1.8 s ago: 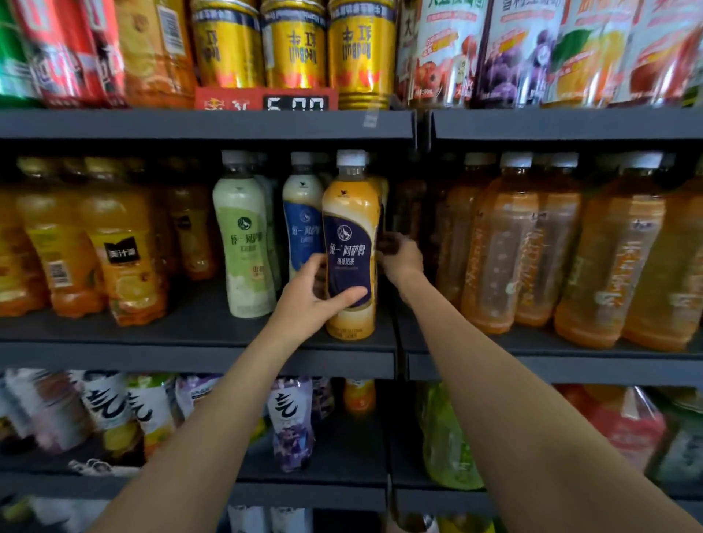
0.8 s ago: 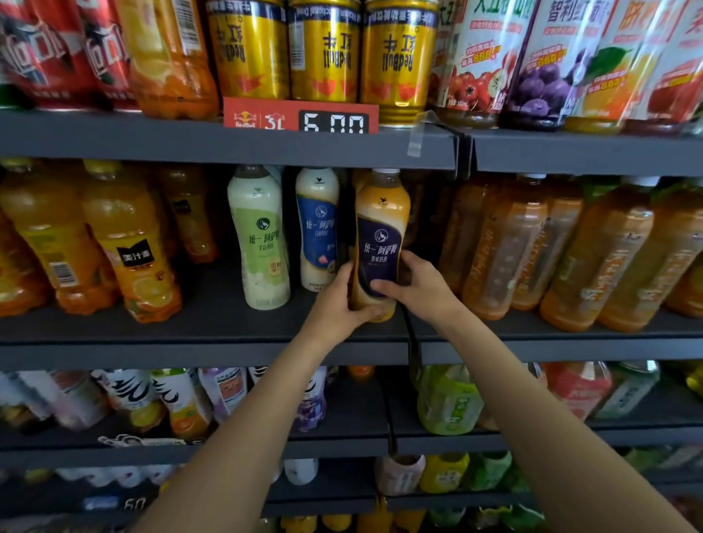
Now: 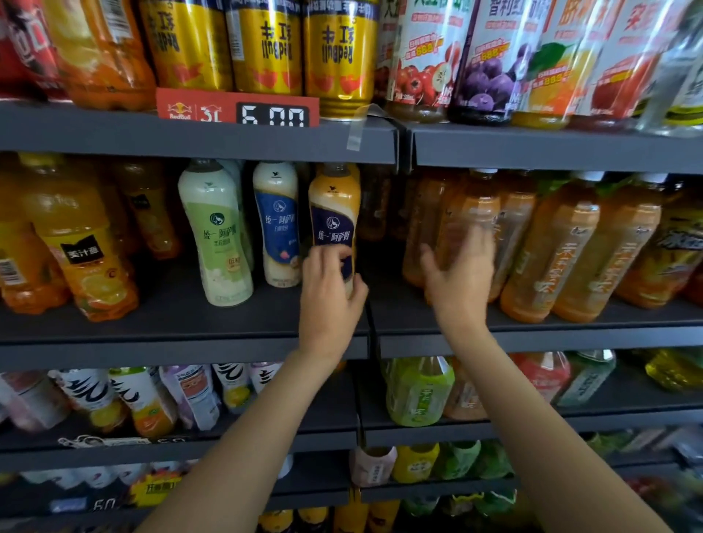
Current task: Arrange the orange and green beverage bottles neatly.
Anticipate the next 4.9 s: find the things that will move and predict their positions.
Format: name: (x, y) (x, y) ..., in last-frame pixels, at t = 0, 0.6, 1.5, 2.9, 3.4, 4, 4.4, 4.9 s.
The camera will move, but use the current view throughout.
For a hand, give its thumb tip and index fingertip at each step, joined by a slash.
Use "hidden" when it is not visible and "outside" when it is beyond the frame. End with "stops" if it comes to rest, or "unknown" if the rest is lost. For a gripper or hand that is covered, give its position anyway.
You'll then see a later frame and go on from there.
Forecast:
orange tea bottle with white cap: (470, 236) (403, 243) (386, 214) hidden hidden hidden hidden hidden
orange tea bottle with white cap: (423, 227) (423, 227) (423, 227) (397, 229) (395, 227) (386, 225) (394, 221) (394, 221)
left hand: (355, 274)/(345, 250) (352, 268)/(311, 245) stops
right hand: (425, 244)/(451, 226) (378, 259)/(423, 242) (374, 250)/(398, 243) (373, 253)/(409, 236) (380, 256)/(408, 238) (368, 258)/(392, 241) (397, 248)/(410, 225) (431, 207)/(457, 183)

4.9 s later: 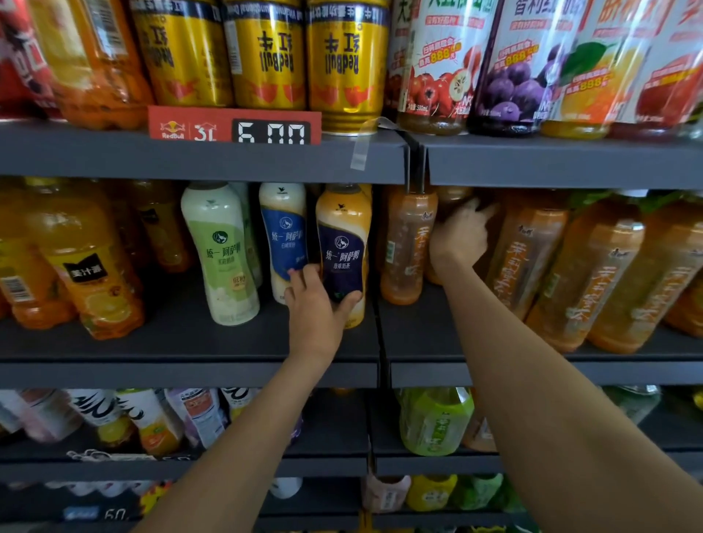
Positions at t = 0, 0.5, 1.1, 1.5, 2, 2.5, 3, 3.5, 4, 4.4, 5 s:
orange tea bottle with white cap: (450, 225) (461, 243) (445, 259) (434, 262) (421, 260) (413, 260) (423, 252) (416, 254) stops
orange tea bottle with white cap: (587, 273) (587, 273) (587, 273) (587, 273) (587, 273) (587, 273) (587, 273) (517, 276) (463, 252) (452, 231) (456, 232)
left hand: (357, 289)/(320, 267) (358, 288)/(321, 268) (356, 288)/(318, 267) (356, 289)/(318, 265) (356, 289)/(317, 267) (388, 299)/(377, 274) (432, 287)/(416, 260) (427, 292)/(376, 259) (426, 291)/(384, 268) stops
right hand: (449, 222)/(477, 196) (444, 228)/(487, 222) (431, 290)/(465, 263) (404, 298)/(445, 270) (391, 293)/(436, 276) (393, 295)/(418, 270) (587, 255)/(654, 237) (486, 303)/(526, 285) (447, 290)/(476, 275) (449, 266)/(463, 246) (500, 284)/(549, 277)

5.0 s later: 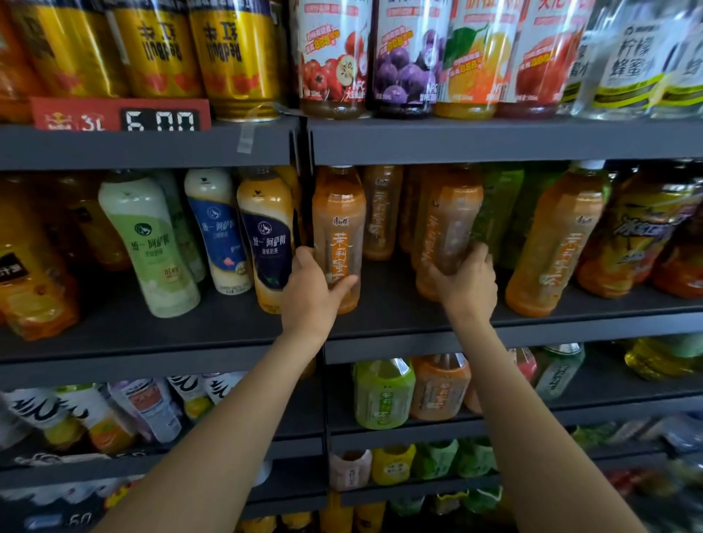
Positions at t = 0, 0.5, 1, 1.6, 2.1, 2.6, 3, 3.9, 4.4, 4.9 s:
orange tea bottle with white cap: (448, 233) (385, 226) (385, 223) hidden hidden hidden hidden hidden hidden hidden
orange tea bottle with white cap: (557, 242) (557, 242) (557, 242) (557, 242) (557, 242) (495, 242) (430, 244) (425, 250) stops
orange tea bottle with white cap: hidden (439, 218) (439, 218) (397, 241) (391, 238) (401, 230) (425, 220) stops
left hand: (353, 271)/(316, 251) (352, 270)/(315, 251) (353, 270)/(316, 249) (354, 269)/(321, 249) (350, 271)/(311, 247) (406, 280)/(365, 256) (443, 304)/(403, 257) (447, 294)/(402, 258) stops
right hand: (426, 260)/(471, 251) (374, 253)/(392, 238) (441, 223)/(483, 210) (375, 268)/(412, 253) (498, 238)/(543, 230) (474, 263)/(515, 254) (422, 274)/(443, 262) (440, 179)/(451, 158) (434, 209)/(460, 185) (427, 257)/(440, 244)

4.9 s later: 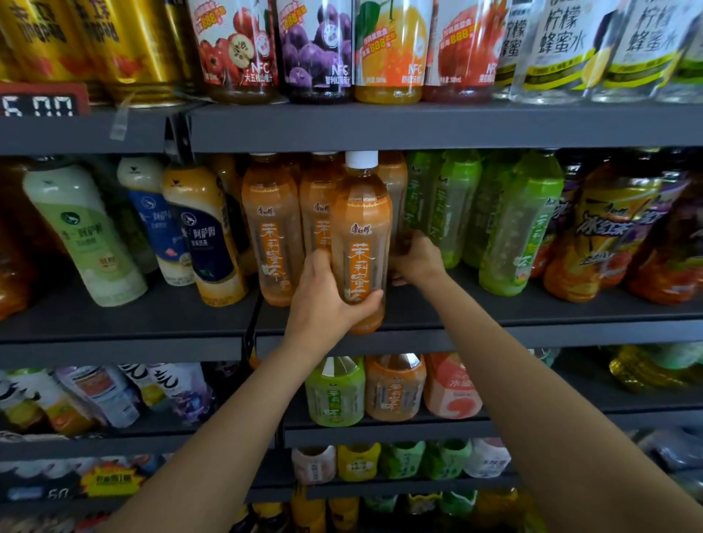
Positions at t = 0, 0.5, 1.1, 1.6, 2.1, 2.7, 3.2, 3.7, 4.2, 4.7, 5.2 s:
orange tea bottle with white cap: (360, 244) (390, 237) stops
orange tea bottle with white cap: (320, 211) (320, 211) (334, 226) (336, 237) stops
white milk tea bottle with blue label: (152, 220) (152, 220) (152, 220) (152, 220) (152, 220) (152, 220) (162, 224) (93, 246) stops
white milk tea bottle with blue label: hidden hidden hidden hidden hidden hidden hidden (122, 202) (173, 200) (152, 211) (139, 218)
pale green milk tea bottle: (83, 232) (83, 232) (83, 232) (83, 232) (83, 232) (70, 234) (58, 234) outside stops
left hand: (381, 290)/(337, 256) (395, 283)/(363, 253) (351, 275)/(309, 255) (279, 282)/(256, 261) (137, 271)/(113, 247) (107, 261)/(76, 247) (101, 260)/(93, 241) (93, 265)/(81, 240) (91, 264)/(85, 236) (94, 266)/(88, 237) (95, 264)/(84, 242)
right hand: (379, 253)/(397, 240) (375, 264)/(397, 235) (370, 265)/(400, 254) (332, 245)/(354, 227) (186, 272)/(235, 246) (147, 243)/(167, 228) (137, 243)/(182, 227) (86, 280)/(125, 254) (184, 236)/(206, 218) (161, 244)/(191, 230) (163, 273)/(182, 255)

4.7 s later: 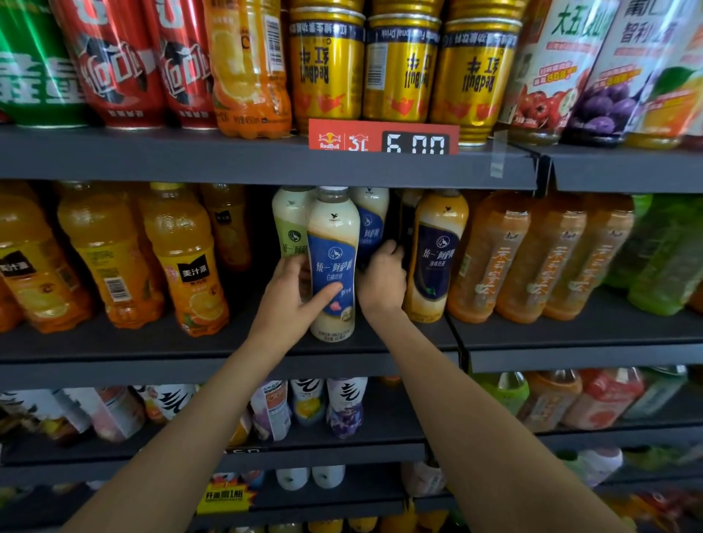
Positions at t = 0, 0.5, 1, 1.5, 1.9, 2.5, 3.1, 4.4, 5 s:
white milk tea bottle with blue label: (333, 264) (337, 264) (381, 258) (382, 256) (386, 255) (385, 257) (385, 257) (385, 257) (377, 255)
pale green milk tea bottle: (293, 233) (293, 233) (293, 233) (293, 233) (293, 233) (289, 252) (252, 254) (304, 258) (322, 256)
left hand: (338, 282)/(317, 254) (343, 281)/(315, 259) (387, 269)/(356, 253) (389, 298)/(357, 265) (382, 299)/(351, 265) (301, 279)/(264, 250) (280, 271)/(248, 253) (328, 313)/(293, 265) (339, 306)/(305, 261)
right hand: (359, 261)/(382, 248) (372, 289)/(380, 272) (426, 273)/(443, 271) (417, 304)/(447, 290) (422, 296)/(456, 286) (298, 284)/(321, 266) (292, 269)/(319, 250) (369, 293)/(396, 281) (351, 303)/(393, 294)

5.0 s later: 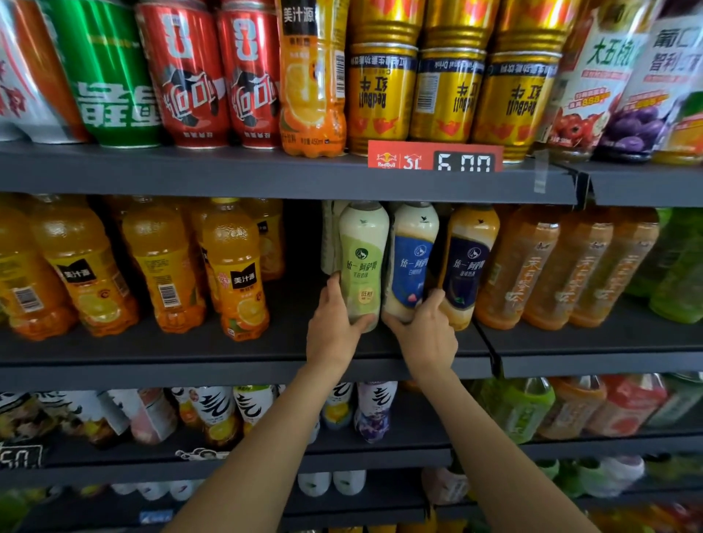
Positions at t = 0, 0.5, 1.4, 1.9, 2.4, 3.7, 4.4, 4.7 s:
pale green milk tea bottle: (362, 265) (362, 265) (360, 264) (352, 265) (293, 262) (281, 256) stops
pale green milk tea bottle: (339, 236) (339, 236) (339, 236) (339, 236) (352, 246) (308, 243) (310, 244) (336, 254)
pale green milk tea bottle: (328, 236) (328, 236) (328, 236) (328, 236) (328, 236) (347, 233) (345, 236) hidden
left hand: (374, 312)/(341, 269) (373, 313)/(339, 268) (315, 303)/(303, 274) (338, 305)/(308, 272) (300, 279)/(279, 262) (293, 281)/(256, 264) (291, 281)/(259, 263) (294, 282)/(270, 262)
right hand: (385, 310)/(425, 301) (386, 311)/(424, 303) (353, 290)/(377, 275) (335, 302)/(368, 282) (333, 277)/(364, 263) (333, 260)/(361, 249) (299, 271)/(307, 265) (321, 282)/(348, 277)

